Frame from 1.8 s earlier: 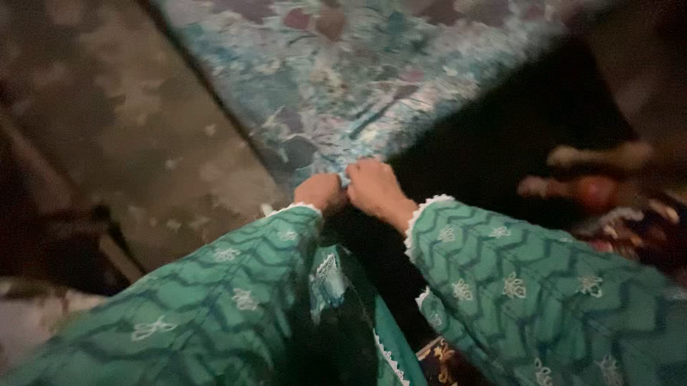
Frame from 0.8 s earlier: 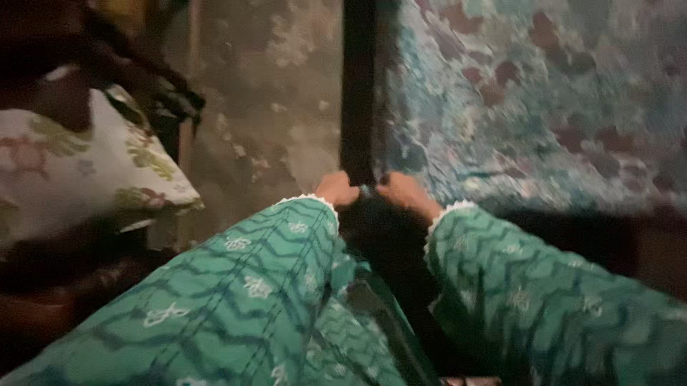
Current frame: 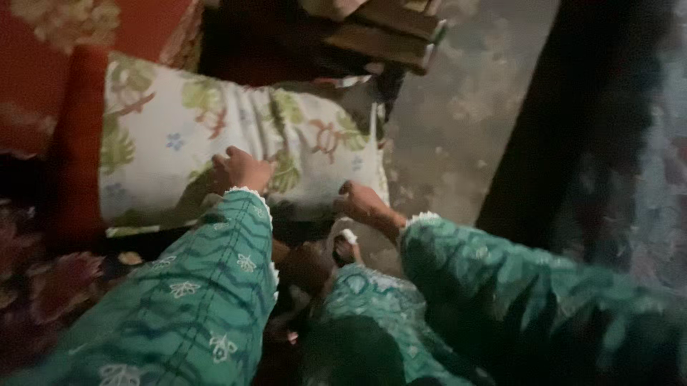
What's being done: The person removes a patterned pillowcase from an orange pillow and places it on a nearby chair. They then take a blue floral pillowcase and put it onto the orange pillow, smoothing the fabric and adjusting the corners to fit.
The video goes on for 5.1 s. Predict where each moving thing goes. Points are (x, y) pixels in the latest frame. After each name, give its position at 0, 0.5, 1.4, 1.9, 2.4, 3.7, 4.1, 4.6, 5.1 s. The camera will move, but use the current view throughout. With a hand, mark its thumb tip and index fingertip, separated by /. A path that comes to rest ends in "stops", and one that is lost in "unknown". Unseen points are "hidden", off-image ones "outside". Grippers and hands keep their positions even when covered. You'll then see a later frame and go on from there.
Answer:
orange pillow: (77, 145) (77, 145) (173, 276) (492, 299) outside outside outside outside outside
white leaf and turtle print pillowcase: (245, 145) (232, 141) (314, 209) (565, 227) outside outside outside outside outside
left hand: (267, 159)/(230, 148) (242, 169)/(224, 160) (358, 179)/(351, 190) (604, 166)/(581, 183) outside outside outside/(679, 149) (655, 127)/(621, 100) (627, 135)/(608, 129)
right hand: (336, 204)/(343, 191) (354, 190)/(357, 185) (391, 180)/(371, 191) (539, 210)/(547, 227) (656, 242)/(647, 246) outside outside outside outside

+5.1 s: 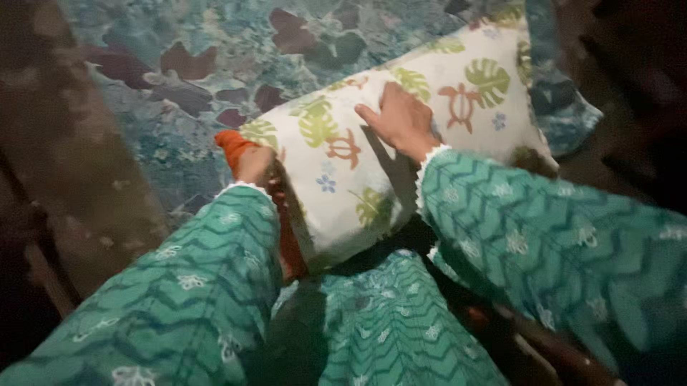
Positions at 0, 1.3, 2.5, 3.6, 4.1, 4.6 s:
orange pillow: (263, 193) (260, 240) (199, 39) (218, 153) (220, 171) (265, 210)
white leaf and turtle print pillowcase: (392, 145) (379, 164) (401, 46) (369, 146) (369, 162) (393, 165)
left hand: (272, 163)/(263, 162) (251, 164)/(240, 153) outside (270, 197)/(234, 195) (267, 194)/(254, 207) (291, 168)/(285, 183)
right hand: (359, 115)/(386, 104) (356, 109)/(362, 105) (404, 20)/(402, 33) (354, 187)/(357, 182) (355, 165)/(378, 163) (362, 137)/(381, 138)

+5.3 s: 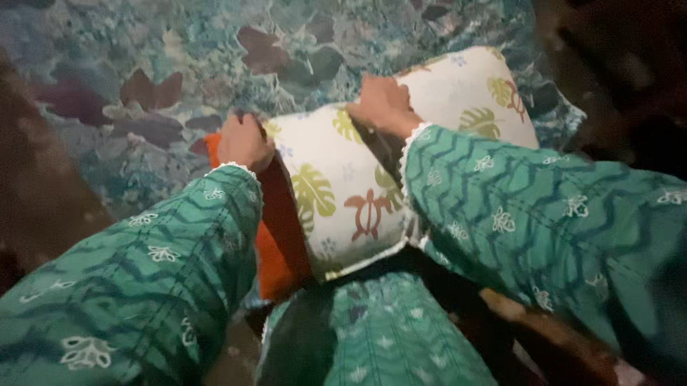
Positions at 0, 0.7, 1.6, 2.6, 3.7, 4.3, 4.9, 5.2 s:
orange pillow: (277, 225) (289, 216) (291, 147) (285, 163) (299, 153) (348, 201) (347, 201) (332, 209)
white leaf and turtle print pillowcase: (386, 161) (403, 164) (427, 138) (429, 102) (429, 103) (427, 128) (451, 129) (433, 128)
left hand: (266, 138)/(253, 124) (279, 132)/(250, 135) (246, 72)/(233, 71) (309, 194)/(290, 193) (335, 173)/(317, 171) (329, 144)/(310, 132) (320, 143)/(302, 141) (308, 137)/(296, 131)
right hand: (350, 109)/(369, 92) (375, 102)/(381, 100) (431, 83)/(427, 99) (427, 147)/(426, 141) (438, 122)/(446, 124) (378, 105)/(399, 96) (411, 89)/(421, 83) (411, 78)/(416, 62)

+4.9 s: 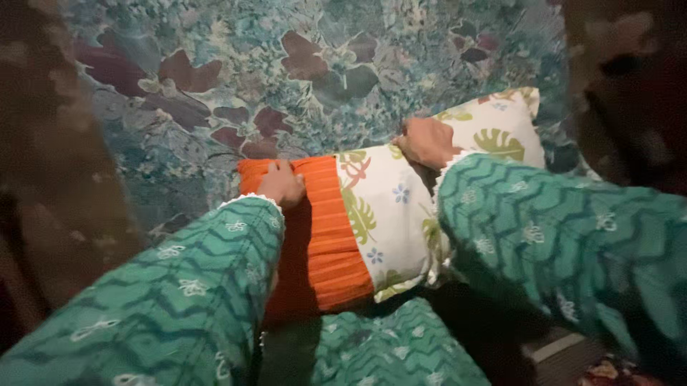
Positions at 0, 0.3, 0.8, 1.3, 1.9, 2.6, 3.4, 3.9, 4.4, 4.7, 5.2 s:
orange pillow: (313, 236) (296, 243) (287, 233) (285, 212) (232, 68) (219, 80) (216, 104) (216, 121) (233, 87) (274, 60) (286, 65)
white leaf and turtle print pillowcase: (424, 188) (408, 183) (398, 182) (403, 181) (411, 94) (396, 94) (396, 149) (382, 165) (375, 123) (389, 110) (387, 99)
left hand: (298, 174)/(283, 168) (286, 169)/(276, 159) (284, 165)/(282, 149) (290, 150)/(277, 139) (296, 98)/(252, 96) (285, 89)/(235, 119) (237, 107)/(223, 126) (247, 122)/(243, 149) (459, 166)/(465, 116) (453, 130)/(467, 109) (457, 97)/(461, 85)
right hand: (392, 143)/(403, 138) (395, 132)/(402, 118) (359, 147)/(378, 146) (379, 144)/(386, 156) (362, 143)/(365, 135) (379, 93)/(386, 63) (491, 154)/(492, 153) (500, 173)/(484, 178) (480, 152)/(473, 143) (483, 132)/(471, 137) (468, 132)/(457, 125)

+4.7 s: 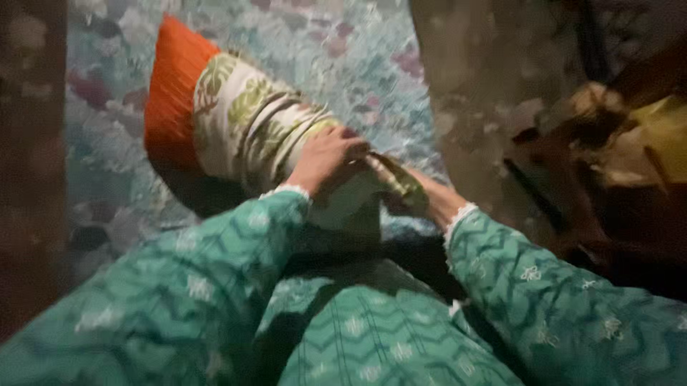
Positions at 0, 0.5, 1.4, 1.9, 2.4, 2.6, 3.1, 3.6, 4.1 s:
orange pillow: (174, 96) (178, 101) (182, 97) (185, 126) (153, 149) (145, 158) (151, 145) (170, 139) (189, 141)
white leaf and turtle print pillowcase: (295, 145) (290, 135) (296, 138) (295, 157) (273, 171) (267, 185) (251, 157) (286, 168) (309, 179)
left hand: (353, 164)/(363, 146) (351, 135)/(355, 125) (322, 229)/(315, 214) (290, 219)/(296, 218) (243, 244)/(256, 257) (226, 254)/(217, 260) (179, 241)/(212, 225) (285, 236)/(294, 227) (267, 236)/(284, 228)
right hand: (382, 167)/(377, 170) (370, 166)/(363, 160) (402, 121)/(397, 113) (395, 127)/(391, 133) (397, 129)/(381, 133) (385, 128)/(380, 142) (352, 66)/(342, 75) (362, 109)/(359, 116) (394, 91)/(382, 93)

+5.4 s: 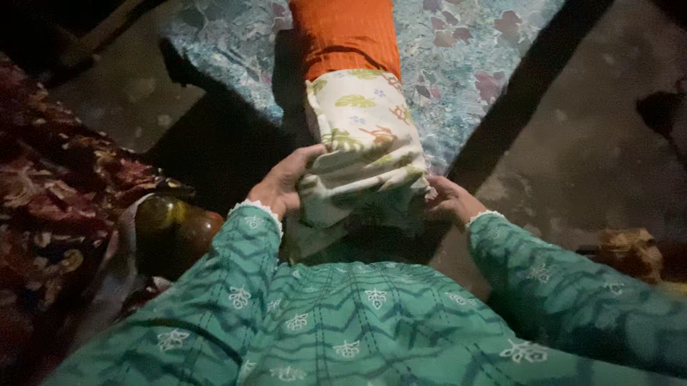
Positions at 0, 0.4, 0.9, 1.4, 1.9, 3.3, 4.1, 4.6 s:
orange pillow: (346, 38) (339, 35) (330, 48) (326, 135) (377, 87) (377, 87) (377, 87) hidden
white leaf and turtle print pillowcase: (363, 155) (382, 156) (424, 220) outside (434, 345) outside hidden hidden
left hand: (327, 148)/(342, 155) (302, 165)/(316, 163) (354, 190)/(370, 192) (453, 343)/(463, 338) (379, 219)/(374, 222) outside unknown
right hand: (433, 211)/(423, 180) (493, 155)/(480, 145) (549, 250)/(514, 254) outside outside/(554, 373) outside outside unknown

